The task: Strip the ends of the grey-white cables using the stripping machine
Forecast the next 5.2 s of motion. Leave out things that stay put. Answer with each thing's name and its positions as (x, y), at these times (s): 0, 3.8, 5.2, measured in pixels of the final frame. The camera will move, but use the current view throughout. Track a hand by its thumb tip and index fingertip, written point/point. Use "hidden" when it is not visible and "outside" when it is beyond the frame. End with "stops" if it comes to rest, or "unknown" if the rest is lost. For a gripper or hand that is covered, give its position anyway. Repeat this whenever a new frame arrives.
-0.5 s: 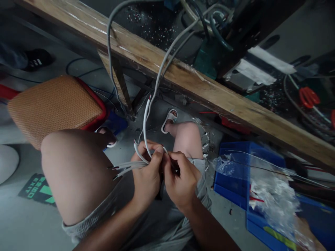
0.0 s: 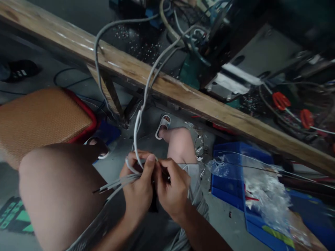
bundle of grey-white cables: (135, 177) (150, 165) (148, 168)
grey-white cable: (159, 164) (221, 184) (200, 194)
left hand: (151, 153)/(151, 159) (154, 145)/(158, 154) (152, 145)/(148, 164)
right hand: (158, 162)/(155, 167) (226, 168)/(224, 157) (209, 180)/(206, 173)

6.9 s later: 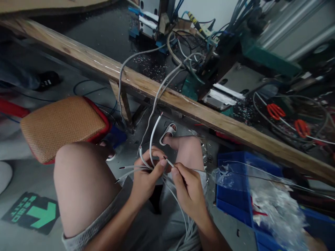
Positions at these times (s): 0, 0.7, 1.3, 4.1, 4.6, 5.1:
grey-white cable: (172, 165) (170, 168) (170, 168) (226, 122) (221, 136) (252, 220)
right hand: (173, 168)/(174, 181) (170, 166)/(165, 169) (168, 164)/(162, 166) (226, 102)/(224, 98) (223, 106)/(225, 100) (240, 223)/(256, 232)

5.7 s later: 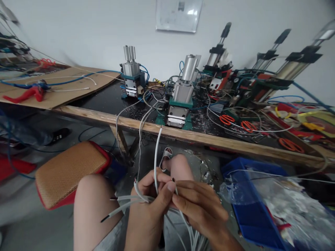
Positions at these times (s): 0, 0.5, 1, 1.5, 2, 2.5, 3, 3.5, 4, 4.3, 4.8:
bundle of grey-white cables: (148, 199) (144, 180) (144, 175) (140, 174) (138, 174) (140, 174) (156, 172) (151, 175) (136, 175) stops
grey-white cable: (177, 194) (211, 189) (180, 181) (193, 184) (203, 186) (201, 194) hidden hidden hidden hidden hidden
grey-white cable: hidden hidden hidden hidden hidden hidden hidden (163, 161) (151, 164) (149, 172) (151, 174)
left hand: (174, 183)/(171, 186) (148, 162)/(149, 168) (145, 162)/(146, 168) (140, 165)/(142, 169) (139, 165)/(141, 169) (141, 164)/(142, 168) (157, 166)/(157, 163) (156, 170)/(163, 171) (141, 165)/(143, 168) (141, 168)/(141, 170) (146, 169)/(146, 174)
right hand: (177, 205)/(171, 200) (227, 178)/(224, 175) (175, 182)/(170, 186) unknown

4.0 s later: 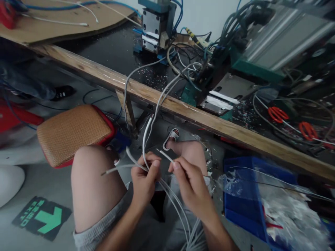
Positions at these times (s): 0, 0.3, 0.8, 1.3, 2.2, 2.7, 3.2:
grey-white cable: (170, 160) (165, 167) (167, 170) (171, 170) (170, 166) stops
left hand: (156, 158)/(157, 160) (155, 160)/(154, 161) (162, 163)/(160, 169) (165, 165)/(164, 170) (165, 159)/(165, 161) (165, 159)/(164, 164) (165, 156)/(163, 162)
right hand: (177, 160)/(173, 173) (168, 170)/(167, 181) (168, 171)/(164, 175) (167, 169)/(170, 179) (169, 165)/(165, 174) (168, 165)/(165, 174) (170, 163)/(165, 168)

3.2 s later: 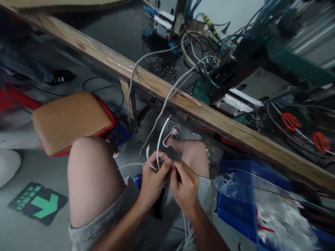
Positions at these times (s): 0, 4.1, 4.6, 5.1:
bundle of grey-white cables: (156, 169) (190, 232) (171, 207) (161, 179)
grey-white cable: (173, 167) (223, 222) (245, 203) (211, 199)
left hand: (171, 157)/(168, 163) (246, 218)/(214, 205) (195, 190)/(184, 195) (168, 159)/(160, 171)
right hand: (175, 164)/(169, 169) (216, 230)/(221, 229) (246, 189)/(237, 178) (205, 217)/(202, 222)

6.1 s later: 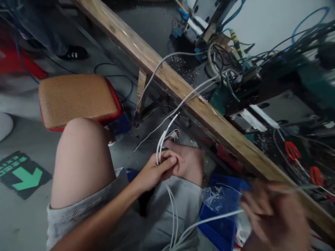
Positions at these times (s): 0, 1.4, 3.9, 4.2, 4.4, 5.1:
grey-white cable: (246, 211) (178, 171) (253, 151) (255, 148) (253, 149) (256, 166)
left hand: (178, 156)/(183, 164) (175, 164)/(172, 169) unknown
right hand: (280, 191)/(267, 189) (175, 170)/(168, 169) (248, 134)/(260, 121) (250, 132)/(261, 119) (249, 133)/(260, 121) (257, 139)/(268, 128)

